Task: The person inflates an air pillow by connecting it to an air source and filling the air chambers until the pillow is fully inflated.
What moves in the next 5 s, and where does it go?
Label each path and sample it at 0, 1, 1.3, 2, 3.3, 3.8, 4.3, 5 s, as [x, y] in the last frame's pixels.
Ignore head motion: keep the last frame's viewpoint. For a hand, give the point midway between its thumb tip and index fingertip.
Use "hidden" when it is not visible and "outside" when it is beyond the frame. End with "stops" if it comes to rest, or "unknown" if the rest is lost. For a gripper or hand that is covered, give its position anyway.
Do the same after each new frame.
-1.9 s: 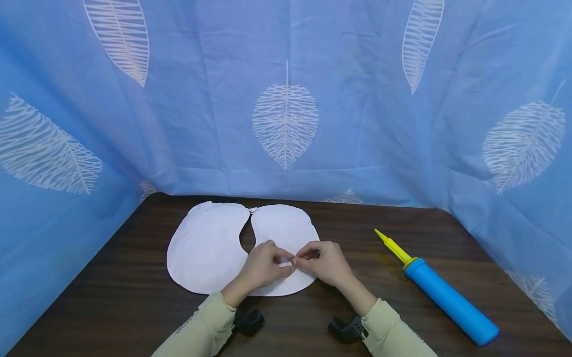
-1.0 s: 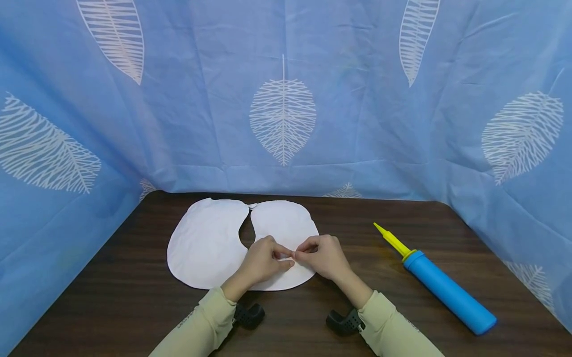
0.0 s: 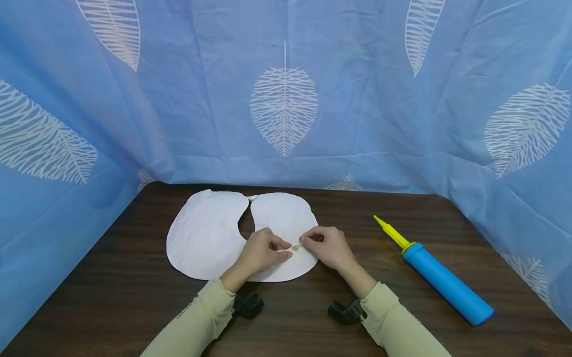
blue hand pump with yellow nozzle: [435, 273] [435, 273] [435, 273] [435, 273] [437, 271] [429, 268] [400, 266] [376, 271]
right hand: [308, 240] [312, 244] [312, 243] [360, 232] [428, 256] [410, 250] [374, 261] [351, 271]

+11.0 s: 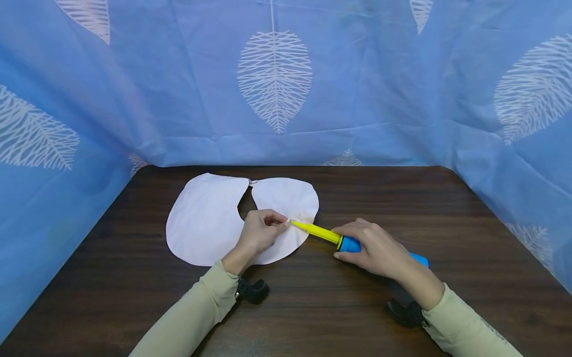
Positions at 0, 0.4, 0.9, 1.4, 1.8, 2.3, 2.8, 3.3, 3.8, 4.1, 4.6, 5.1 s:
blue hand pump with yellow nozzle: [362, 248] [362, 247] [362, 246] [368, 247] [370, 246] [369, 246] [369, 244] [365, 237] [359, 233] stops
left hand: [295, 224] [295, 224] [295, 224] [298, 228] [304, 226] [307, 230] [307, 235] [302, 232] [298, 231] stops
right hand: [340, 244] [341, 244] [341, 244] [346, 246] [348, 246] [347, 245] [349, 245] [359, 239] [371, 235] stops

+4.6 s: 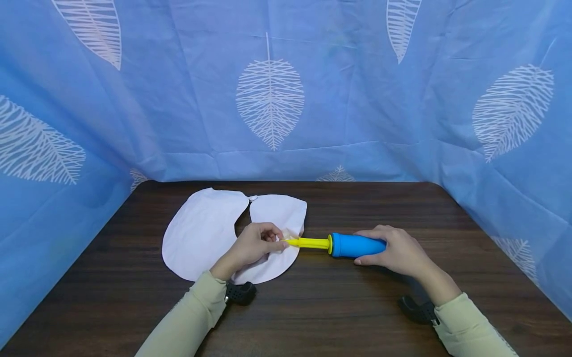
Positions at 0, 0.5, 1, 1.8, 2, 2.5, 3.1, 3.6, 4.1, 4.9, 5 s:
blue hand pump with yellow nozzle: [349, 246] [349, 247] [350, 248] [348, 248] [349, 249] [367, 245] [376, 245] [344, 245] [341, 246] [379, 249] [379, 249]
right hand: [361, 247] [359, 247] [360, 249] [359, 250] [361, 250] [392, 245] [406, 245] [362, 247] [358, 248] [424, 252] [422, 252]

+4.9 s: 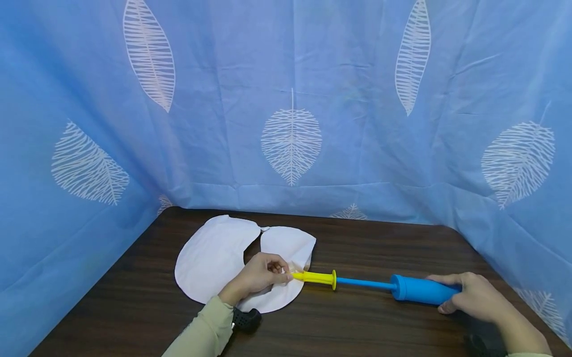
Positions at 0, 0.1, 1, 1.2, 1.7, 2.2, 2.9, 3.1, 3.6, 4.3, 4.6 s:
blue hand pump with yellow nozzle: [393, 287] [393, 286] [356, 283] [358, 283] [378, 283] [383, 283] [354, 281] [354, 281] [363, 282] [384, 281] [368, 282]
right hand: [440, 292] [438, 292] [375, 286] [379, 288] [411, 285] [418, 283] [370, 285] [364, 283] [382, 285] [412, 284] [388, 283]

